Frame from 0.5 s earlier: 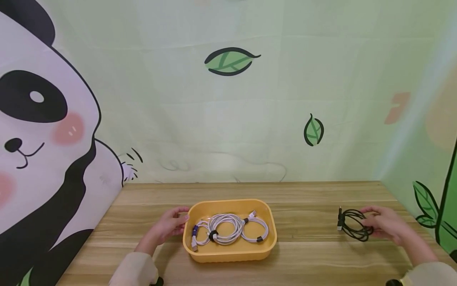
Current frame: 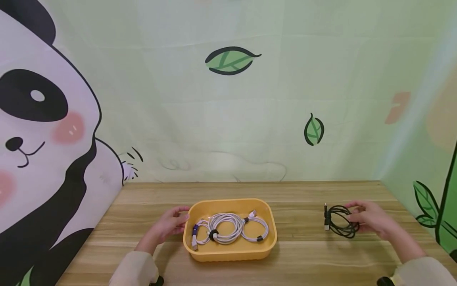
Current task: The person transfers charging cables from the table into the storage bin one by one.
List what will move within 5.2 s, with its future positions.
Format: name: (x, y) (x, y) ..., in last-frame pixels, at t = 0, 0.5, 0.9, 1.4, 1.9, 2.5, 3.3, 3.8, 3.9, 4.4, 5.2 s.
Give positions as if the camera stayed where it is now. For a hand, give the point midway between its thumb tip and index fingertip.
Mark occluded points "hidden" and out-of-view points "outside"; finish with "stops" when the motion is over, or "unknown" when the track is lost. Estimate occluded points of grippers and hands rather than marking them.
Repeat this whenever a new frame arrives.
coiled black charging cable: (341, 222) (330, 221) (322, 220) (313, 222) (302, 225) (292, 224) (275, 220) (265, 220) (263, 220) (256, 226) (250, 232)
right hand: (333, 207) (322, 205) (314, 204) (304, 206) (293, 208) (283, 206) (268, 202) (259, 201) (258, 202) (251, 207) (247, 214)

